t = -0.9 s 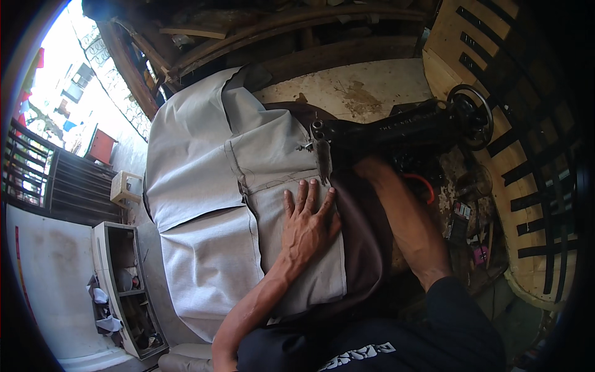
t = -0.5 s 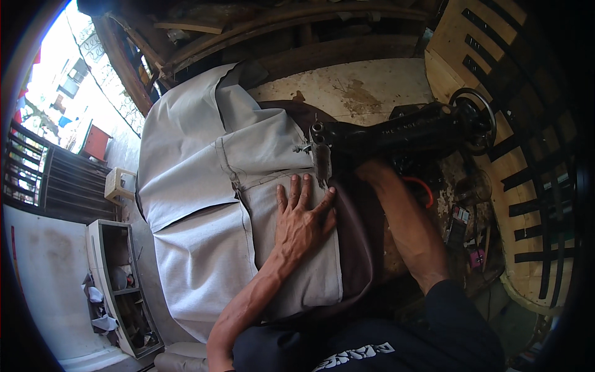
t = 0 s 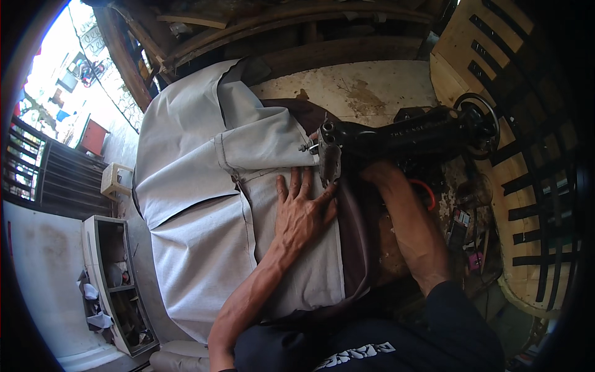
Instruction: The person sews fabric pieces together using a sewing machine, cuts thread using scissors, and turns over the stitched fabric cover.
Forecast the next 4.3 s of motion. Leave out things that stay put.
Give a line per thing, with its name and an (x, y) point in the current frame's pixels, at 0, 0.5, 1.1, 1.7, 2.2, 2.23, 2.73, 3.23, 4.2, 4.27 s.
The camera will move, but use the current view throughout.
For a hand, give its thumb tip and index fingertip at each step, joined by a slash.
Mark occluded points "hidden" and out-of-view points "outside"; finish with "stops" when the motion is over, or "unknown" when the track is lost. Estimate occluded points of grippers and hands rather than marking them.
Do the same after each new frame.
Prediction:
grey and maroon fabric cover: (239, 189) (238, 190) (238, 189) (235, 186) (217, 213) (215, 214) (219, 217) (218, 219) (206, 228) (201, 234)
orange-handled scissors: (420, 189) (420, 189) (420, 189) (420, 189) (420, 189) (420, 189) (397, 183) (355, 278) (366, 269) (351, 280)
left hand: (329, 204)/(332, 181) (330, 196)/(332, 181) (336, 204)/(336, 186) (337, 202)/(337, 185) (302, 265)/(297, 233) (299, 269)/(292, 236) (311, 210)/(305, 207) (309, 208)/(310, 210) (256, 246)/(256, 241) (239, 261)/(237, 257)
right hand: (338, 141)/(330, 135) (335, 139)/(324, 129) (333, 130)/(314, 122) (352, 111)/(322, 102) (402, 193)/(396, 186) (406, 198)/(403, 188) (410, 204)/(412, 174) (345, 294)/(347, 255) (363, 283)/(359, 262) (350, 286)/(341, 276)

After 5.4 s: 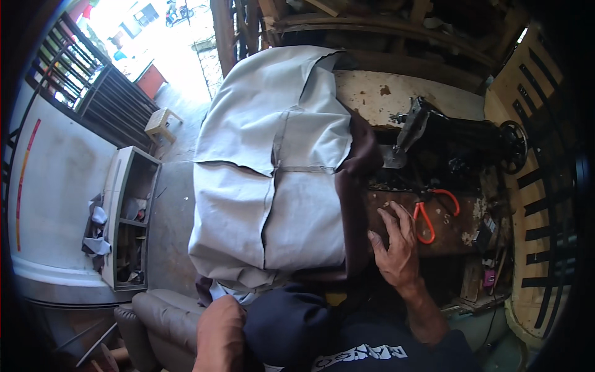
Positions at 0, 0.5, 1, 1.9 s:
grey and maroon fabric cover: hidden hidden (252, 181) (276, 175)
right hand: (373, 234)/(382, 209) (375, 228)/(380, 213) (378, 226)/(383, 212) (333, 186)/(354, 174)

